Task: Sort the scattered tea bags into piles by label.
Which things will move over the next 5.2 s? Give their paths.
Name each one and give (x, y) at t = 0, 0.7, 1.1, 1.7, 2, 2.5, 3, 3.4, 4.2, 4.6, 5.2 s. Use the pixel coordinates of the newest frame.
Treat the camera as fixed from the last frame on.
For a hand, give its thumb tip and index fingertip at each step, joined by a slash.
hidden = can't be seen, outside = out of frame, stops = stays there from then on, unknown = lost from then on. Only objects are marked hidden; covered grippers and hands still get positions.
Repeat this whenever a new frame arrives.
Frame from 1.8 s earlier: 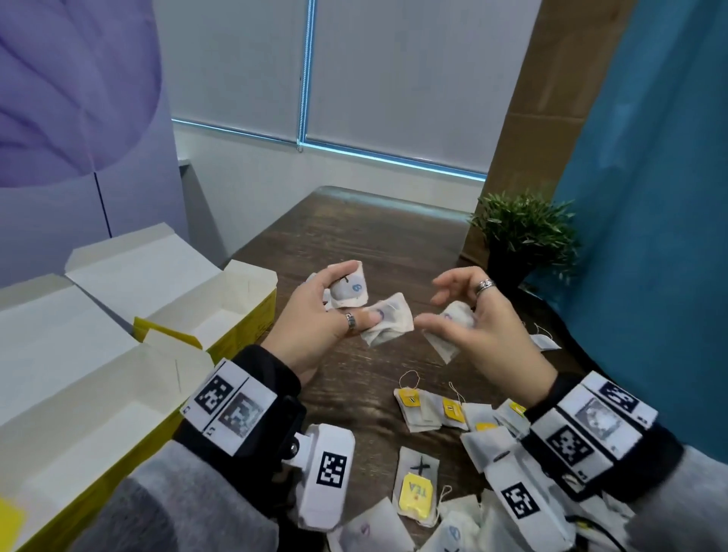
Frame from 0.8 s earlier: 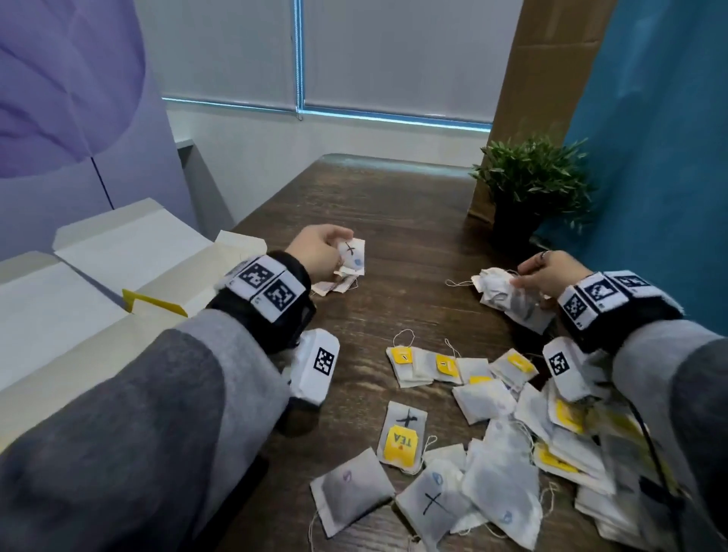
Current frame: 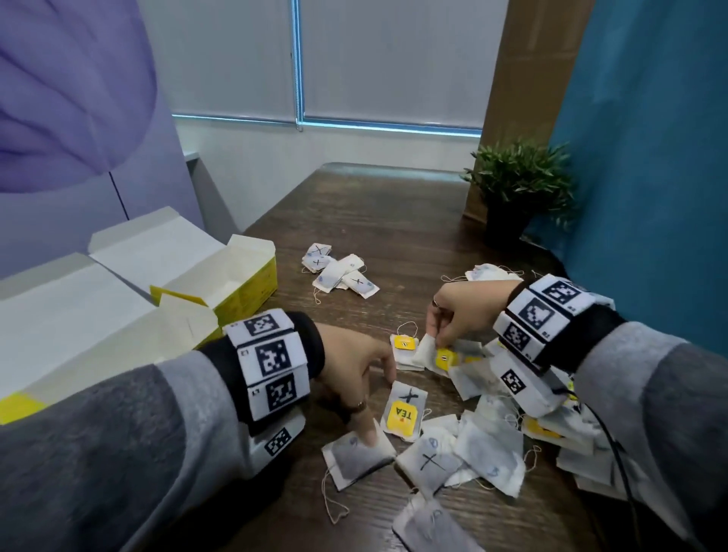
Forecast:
tea bag with red mark: (357, 455) (376, 312) (359, 255) (349, 266) (327, 268) (327, 271) (340, 245) (318, 247) (311, 247) (308, 244) (335, 259)
tea bag with yellow tag and blue mark: (438, 357) (436, 273) (424, 264) (434, 283) hidden hidden hidden (413, 278) (366, 270) (359, 282) hidden
tea bag with yellow tag and blue mark: (406, 349) (406, 349) (406, 349) (406, 349) (406, 349) (380, 274) (373, 267) (353, 277) (337, 265) hidden hidden
tea bag with black X and yellow TEA tag: (403, 411) (403, 411) (403, 411) (403, 411) (403, 411) (403, 411) (403, 411) (403, 411) (403, 411) (403, 411) (400, 396)
left hand: (382, 435)/(395, 384) (372, 290)/(384, 296) (345, 252)/(355, 238) (342, 278)/(359, 248) (320, 283)/(338, 252) (327, 274)/(339, 255) (363, 277)/(352, 227) (349, 280)/(317, 221) (335, 268)/(307, 219) (313, 258)/(305, 219) (323, 274)/(341, 237)
right hand: (435, 343)/(431, 339) (437, 226)/(440, 251) (428, 264)/(427, 229) (429, 266)/(412, 260) (387, 325)/(392, 321) (379, 287)/(391, 279) (389, 267)/(384, 245) (410, 280)/(402, 245) (367, 276)/(362, 258) (357, 268)/(358, 267) (403, 397)/(407, 377)

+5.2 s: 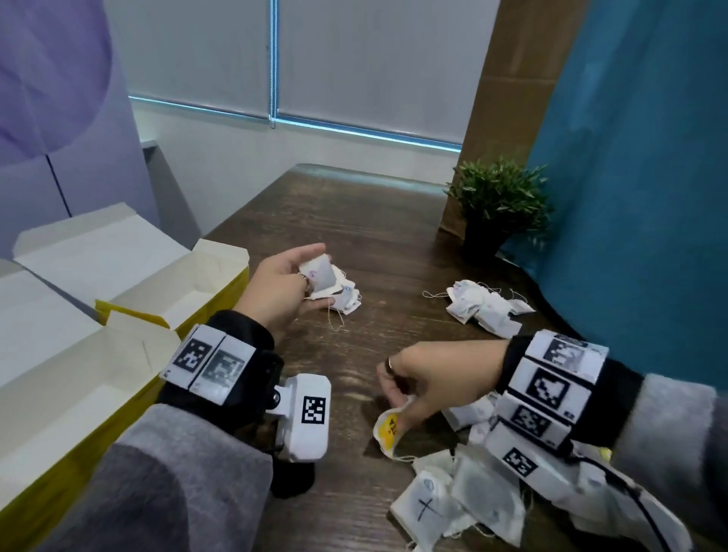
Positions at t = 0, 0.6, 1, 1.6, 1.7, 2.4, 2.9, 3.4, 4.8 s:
tea bag with red mark: (320, 274) (331, 300) (400, 328) hidden hidden hidden hidden hidden hidden
tea bag with black X and yellow TEA tag: (390, 430) (449, 299) (476, 363) (523, 311) (519, 307) (440, 288) (432, 353) hidden (360, 266)
white tea bag with faint mark: hidden (465, 407) (466, 389) (504, 333) (500, 328) (408, 310) (362, 309) (350, 297) (285, 262)
tea bag with yellow tag and blue mark: hidden hidden hidden hidden hidden (416, 379) (408, 378) (394, 270) (336, 295)
tea bag with yellow tag: hidden hidden hidden hidden hidden (366, 321) (334, 324) (324, 317) (270, 291)
left hand: (304, 290)/(325, 249) (324, 296)/(355, 278) (444, 346)/(431, 348) (499, 432)/(476, 411) (493, 422)/(477, 412) (383, 268)/(405, 287) (356, 297)/(357, 285) (335, 289)/(342, 276) (281, 262)/(282, 254)
right hand: (393, 431)/(396, 408) (433, 313)/(432, 308) (460, 401)/(462, 382) (485, 322)/(498, 320) (482, 316)/(493, 314) (402, 297)/(406, 296) (410, 377)/(419, 368) (426, 261)/(418, 265) (368, 278)/(370, 250)

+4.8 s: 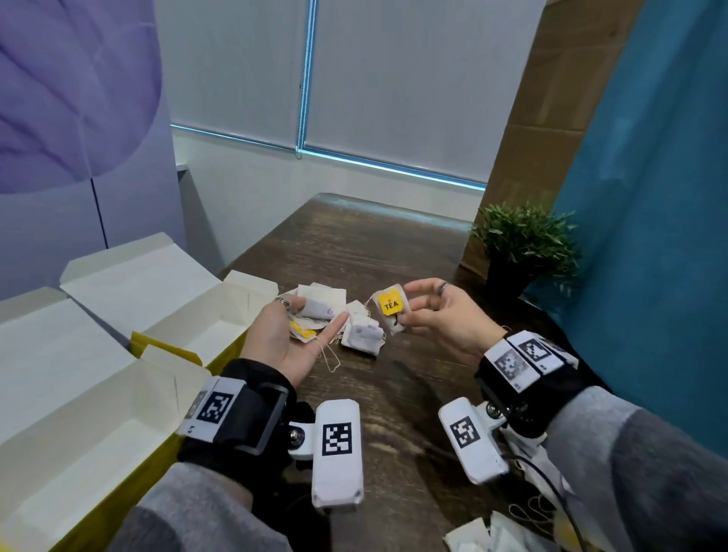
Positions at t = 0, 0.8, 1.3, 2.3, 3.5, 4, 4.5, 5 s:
tea bag with black X and yellow TEA tag: (390, 307) (359, 359) (359, 359) (359, 359) hidden hidden hidden hidden
tea bag with large black X: outside outside outside outside (421, 411) (416, 402) (358, 373) (368, 410)
plump white tea bag with blue mark: outside outside outside outside (433, 364) (429, 353) (439, 326) (424, 349)
white tea bag with faint mark: (320, 303) (349, 312) (413, 321) (526, 374) hidden hidden hidden hidden
tea bag with yellow tag: (301, 330) (335, 336) (408, 348) (511, 384) hidden hidden hidden hidden
tea bag with yellow tag and blue mark: hidden hidden hidden (578, 493) (496, 410) (485, 395) (484, 378) (478, 395)
tea bag with yellow tag and purple mark: hidden hidden hidden hidden hidden (453, 346) (461, 329) (443, 342)
left hand: (313, 301)/(315, 293) (341, 302)/(358, 298) (376, 293)/(394, 294) outside/(497, 505) (435, 380)/(442, 346) (422, 385)/(431, 332) (367, 297)/(401, 322) (410, 341)/(412, 349)
right hand: (398, 320)/(401, 292) (346, 298)/(353, 296) (409, 315)/(421, 316) (574, 503)/(554, 457) (466, 371)/(445, 361) (454, 354)/(464, 363) (463, 333)/(471, 340) (447, 352)/(456, 349)

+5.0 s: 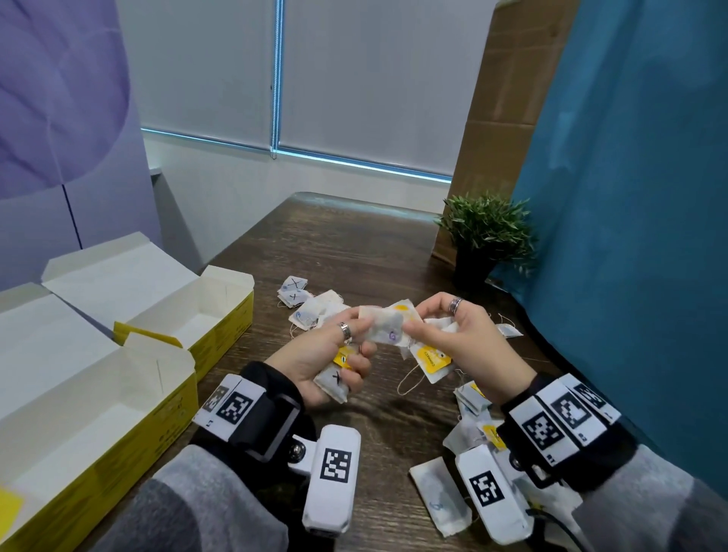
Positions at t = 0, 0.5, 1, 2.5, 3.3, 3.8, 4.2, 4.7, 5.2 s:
tea bag with large black X: (334, 376) (337, 370) (333, 362) hidden (345, 366) (363, 354) (354, 355) (339, 356) (339, 353)
plump white tea bag with blue mark: (387, 324) (424, 305) (410, 304) (332, 321) hidden hidden hidden hidden hidden
tea bag with yellow tag and blue mark: (432, 359) (451, 341) (444, 346) (454, 376) (502, 332) (414, 324) (389, 325) (394, 311) (377, 310)
tea bag with yellow tag and purple mark: (402, 315) (378, 316) (364, 300) (390, 350) (421, 319) (439, 299) (416, 302) (437, 299) (442, 294)
left hand: (373, 317)/(375, 324) (378, 328)/(380, 313) (367, 319)/(374, 298) (399, 343)/(392, 336) (338, 338)/(372, 316) (348, 351)/(366, 316) (393, 330)/(393, 324) (380, 306)/(389, 303) (364, 318)/(361, 287)
right hand: (405, 323)/(413, 321) (437, 306)/(441, 310) (421, 304)/(428, 303) (411, 342)/(404, 329) (496, 315)/(501, 318) (424, 318)/(426, 286) (411, 301)/(407, 296) (440, 306)/(439, 302) (444, 304)/(450, 283)

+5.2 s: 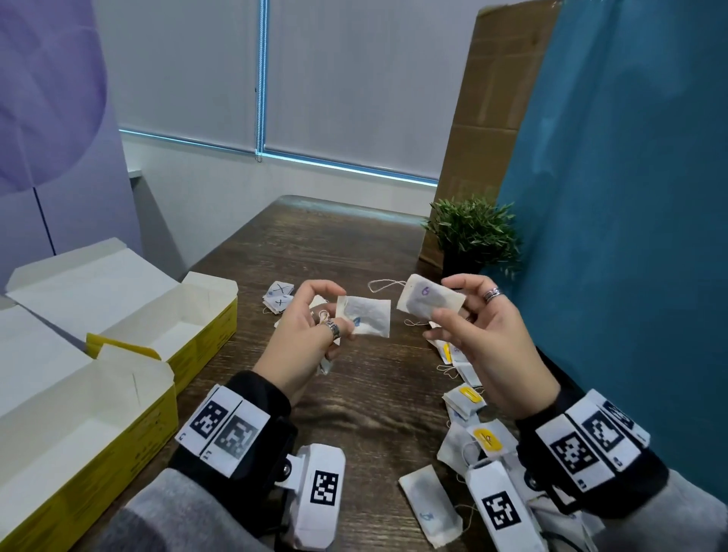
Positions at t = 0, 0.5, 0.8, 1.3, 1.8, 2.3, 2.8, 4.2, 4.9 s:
tea bag with large black X: (325, 362) (320, 342) (317, 331) (318, 358) (318, 358) (318, 358) (318, 358) hidden hidden
white tea bag with blue mark: (430, 505) (430, 505) (430, 505) (430, 505) (430, 505) (430, 505) (420, 504) (352, 350) (356, 358)
tea bag with yellow tag and blue mark: (364, 316) (341, 314) (343, 290) (324, 313) (316, 321) (316, 321) (316, 321) hidden hidden
tea bag with yellow tag and purple mark: (430, 299) (459, 308) hidden hidden hidden hidden hidden hidden hidden
tea bag with yellow tag and red mark: (464, 399) (464, 399) (464, 399) (464, 399) (464, 399) (463, 447) (467, 348) (421, 332) (469, 343)
tangled white tea bags: hidden hidden hidden (487, 490) (487, 490) (487, 490) (487, 490) hidden (464, 476)
left hand: (351, 325)/(348, 293) (320, 312)/(339, 298) (302, 311)/(335, 290) (310, 319)/(319, 292) (434, 419)/(429, 397) (453, 480)/(439, 417) (437, 496)/(436, 446) (356, 363)/(372, 324) (365, 357)/(382, 331)
right hand: (432, 310)/(438, 288) (467, 306)/(472, 299) (411, 294)/(423, 297) (436, 318)/(438, 325) (479, 420)/(458, 403) (469, 451)/(462, 433) (474, 351)/(471, 354) (414, 344)/(406, 319) (449, 432)/(455, 425)

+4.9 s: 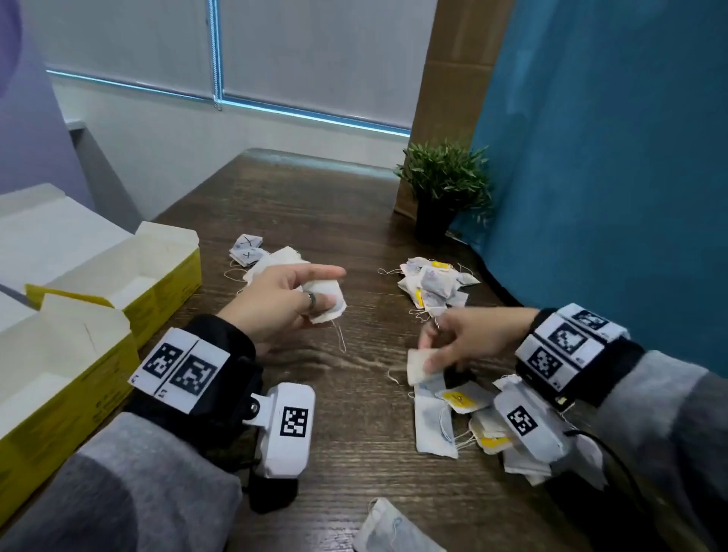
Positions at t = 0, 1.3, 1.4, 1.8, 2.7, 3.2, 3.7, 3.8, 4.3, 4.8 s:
white tea bag with blue mark: (324, 299) (322, 310) (323, 305) (323, 319) (307, 312) (301, 317) (299, 318) (298, 319) (306, 318) (315, 320)
tangled white tea bags: (432, 404) (429, 286) (404, 286) (364, 280) (327, 278) (313, 285) (314, 289) (312, 289) (321, 285) (332, 287)
tea bag with yellow tag: (464, 397) (464, 397) (464, 397) (464, 397) (464, 397) (464, 397) (454, 378) (460, 379) (425, 316) (424, 306)
left hand: (334, 299)/(350, 272) (352, 316)/(357, 290) (349, 299)/(360, 277) (353, 304)/(356, 289) (332, 273)/(335, 269) (326, 297)/(329, 265) (318, 297)/(326, 270) (319, 296)/(326, 272) (328, 294)/(339, 272) (339, 293)/(349, 281)
right hand: (419, 366)/(424, 360) (429, 270)/(451, 266) (410, 271)/(432, 264) (368, 258)/(382, 256) (335, 270)/(339, 283) (436, 283)/(407, 278) (453, 388)/(440, 367) (453, 381)/(453, 367) (406, 285)/(417, 299) (414, 298)/(416, 296)

